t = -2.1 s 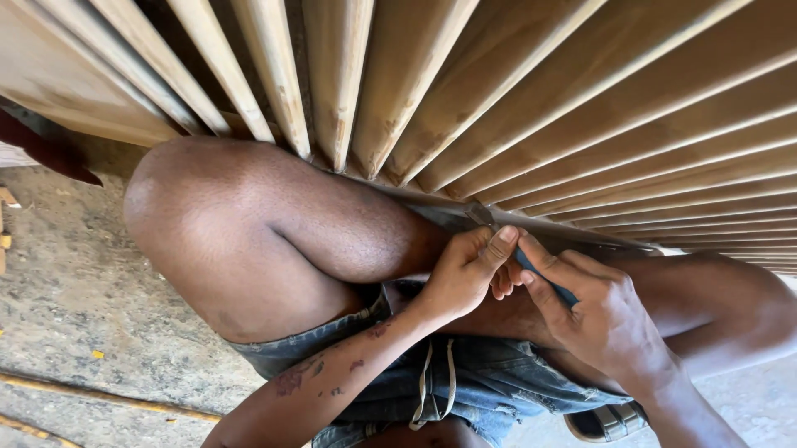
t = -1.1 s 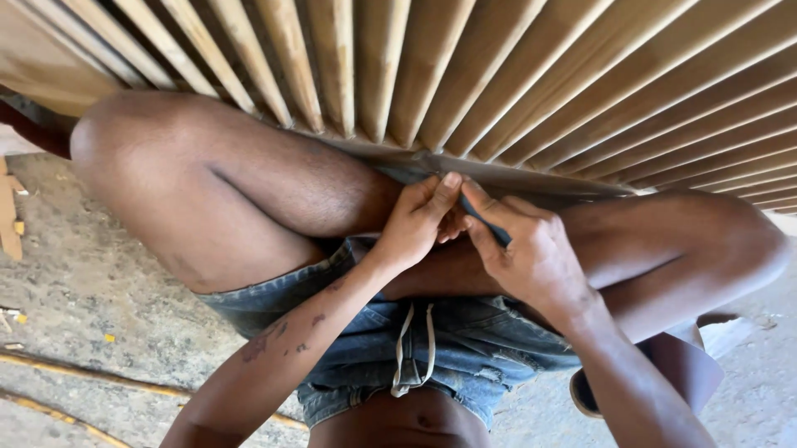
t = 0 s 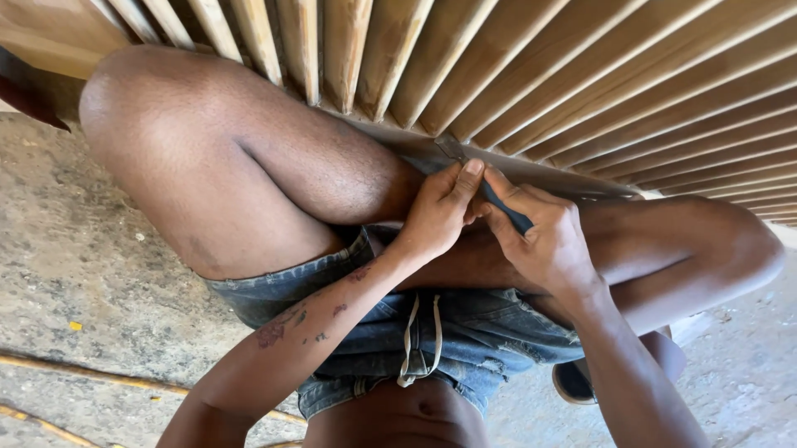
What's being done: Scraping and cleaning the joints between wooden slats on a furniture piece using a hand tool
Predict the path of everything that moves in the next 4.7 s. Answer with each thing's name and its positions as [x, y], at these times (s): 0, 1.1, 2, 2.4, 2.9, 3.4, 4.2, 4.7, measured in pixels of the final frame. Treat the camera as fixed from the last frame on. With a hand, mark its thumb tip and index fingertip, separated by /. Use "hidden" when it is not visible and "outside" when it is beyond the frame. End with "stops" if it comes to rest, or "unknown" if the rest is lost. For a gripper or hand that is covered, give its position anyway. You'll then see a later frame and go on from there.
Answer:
chisel with blue handle: [489, 192] [565, 237] [551, 236] [524, 223] [510, 197] [512, 195] [557, 237] [566, 255]
left hand: [476, 163]/[491, 188] [449, 150]/[444, 149] [439, 217]/[437, 170] [454, 219]/[443, 201] [491, 169]/[498, 193] [496, 173]/[508, 189] [454, 176]/[456, 135] [440, 151]/[416, 150]
right hand: [486, 209]/[484, 170] [556, 260]/[581, 216] [542, 256]/[557, 214] [518, 238]/[517, 204] [519, 220]/[508, 183] [520, 221]/[515, 179] [544, 258]/[558, 217] [556, 271]/[571, 232]

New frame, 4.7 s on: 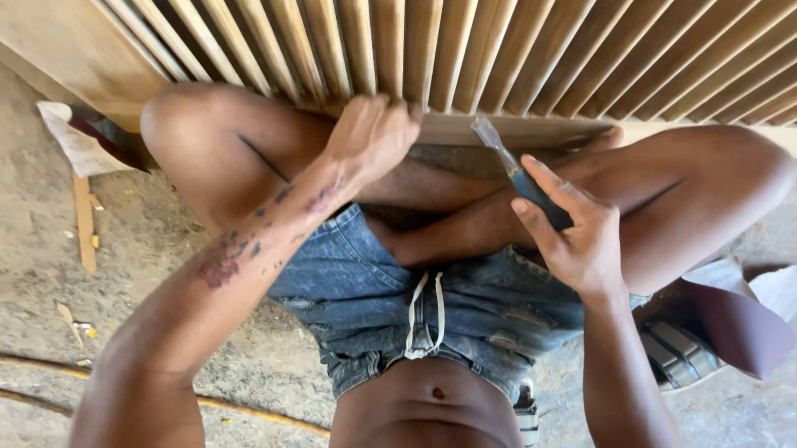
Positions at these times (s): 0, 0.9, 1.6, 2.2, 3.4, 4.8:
chisel with blue handle: [523, 182] [483, 152] [481, 147] [480, 149] [475, 151] [535, 185]
left hand: [415, 126]/[395, 131] [466, 135]/[474, 162] [462, 128]/[478, 155] [459, 129]/[473, 154] [458, 131]/[471, 154] [449, 180]/[432, 170]
right hand: [516, 200]/[523, 158] [493, 172]/[488, 138] [490, 171]/[492, 137] [485, 173]/[485, 137] [480, 174]/[479, 135] [540, 209]/[542, 170]

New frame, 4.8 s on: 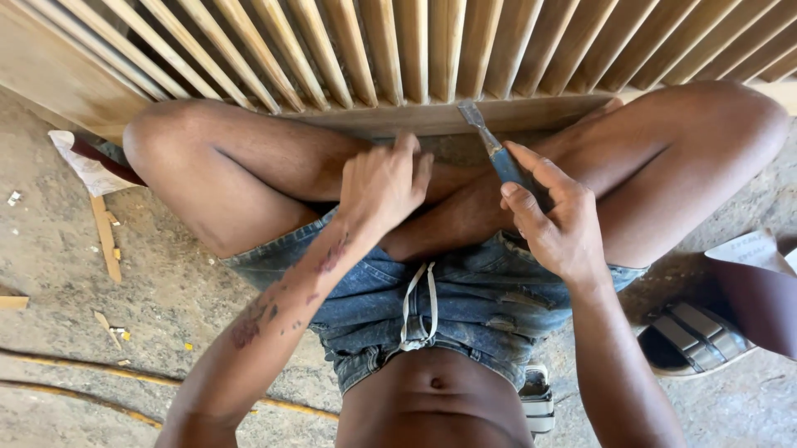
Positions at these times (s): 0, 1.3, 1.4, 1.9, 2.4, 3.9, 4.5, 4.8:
chisel with blue handle: [503, 162] [444, 101] [441, 96] [433, 95] [453, 93] [530, 185] [520, 182] [518, 179]
left hand: [427, 167]/[412, 160] [418, 105]/[439, 111] [419, 102]/[439, 108] [410, 102]/[429, 105] [431, 107]/[457, 112] [381, 111]/[383, 101] [376, 108]/[376, 95] [379, 108]/[377, 97]
right hand: [510, 185]/[509, 146] [455, 107]/[456, 83] [457, 105]/[460, 84] [442, 105]/[464, 68] [461, 102]/[484, 78] [522, 205]/[551, 194] [511, 196]/[537, 181] [508, 194]/[536, 180]

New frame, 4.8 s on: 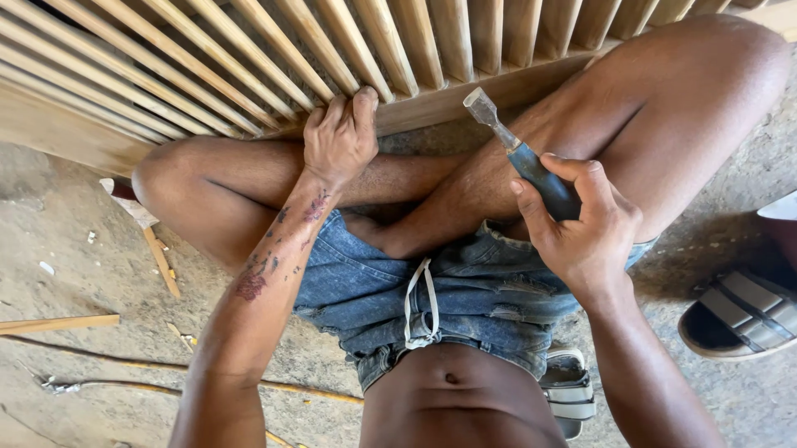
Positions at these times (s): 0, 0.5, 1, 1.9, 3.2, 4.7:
chisel with blue handle: [524, 159] [524, 153] [465, 140] [469, 119] [469, 118] [453, 104]
left hand: [373, 103]/[370, 92] [227, 0]/outside [439, 153]/[474, 148] [446, 119]/[477, 124] [449, 120]/[478, 125] [447, 100]/[465, 115]
right hand: [515, 178]/[547, 157] [525, 178]/[550, 157] [478, 160]/[475, 120] [482, 137]/[483, 110] [478, 135]/[470, 103] [456, 121]/[448, 93]

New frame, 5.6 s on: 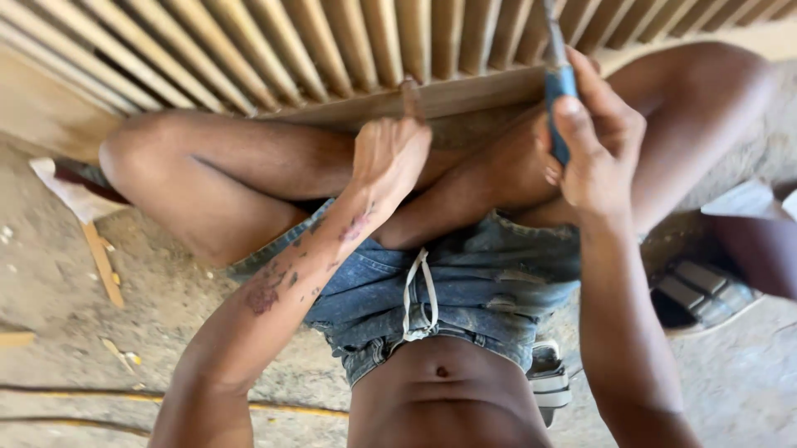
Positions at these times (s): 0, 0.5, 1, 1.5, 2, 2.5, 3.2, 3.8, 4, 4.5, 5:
chisel with blue handle: [559, 85] [534, 123] [472, 136] [452, 90] [428, 64] [467, 71] [428, 121] [416, 118] [399, 120] [401, 129] [477, 162]
left hand: [409, 124]/[402, 75] [452, 174]/[451, 172] [458, 120]/[475, 144] [417, 89]/[456, 93] [404, 75]/[440, 76] [434, 76]/[464, 90] [414, 103]/[446, 112] [406, 103]/[434, 120] [396, 105]/[415, 116] [394, 105]/[412, 128] [410, 120]/[408, 87]
right hand: [566, 100]/[566, 47] [528, 147]/[527, 104] [471, 165]/[469, 122] [468, 88]/[469, 72] [432, 53]/[434, 35] [499, 84]/[511, 56] [425, 144]/[414, 97] [414, 139]/[402, 95] [376, 140]/[374, 92] [397, 151]/[388, 114] [479, 182]/[482, 148]

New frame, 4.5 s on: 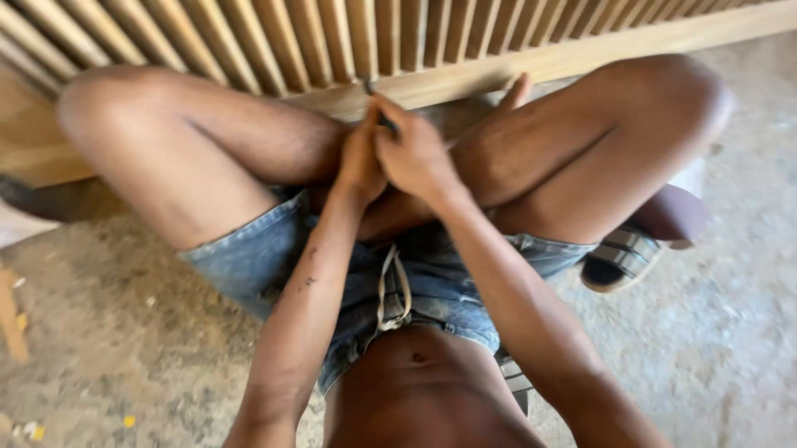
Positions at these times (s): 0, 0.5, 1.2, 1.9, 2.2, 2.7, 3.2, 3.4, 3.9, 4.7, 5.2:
chisel with blue handle: [381, 116] [454, 144] [471, 119] [429, 86] [423, 84] [413, 88] [500, 95] [508, 93] [501, 90] [502, 89] [491, 94]
left hand: [372, 95]/[389, 118] [383, 114]/[379, 83] [392, 126]/[371, 78] [412, 144]/[419, 138] [409, 144]/[412, 132] [402, 128]/[412, 122] [352, 79]/[361, 59] [351, 81]/[347, 98] [346, 84]/[350, 71] outside [347, 107]/[360, 83]
right hand: [381, 134]/[370, 99] [459, 160]/[456, 132] [477, 133]/[470, 102] [441, 104]/[424, 76] [435, 101]/[420, 69] [422, 95]/[412, 78] [510, 113]/[505, 79] [515, 110]/[511, 76] [507, 111]/[503, 75] [505, 112]/[499, 76] [494, 117]/[489, 80]

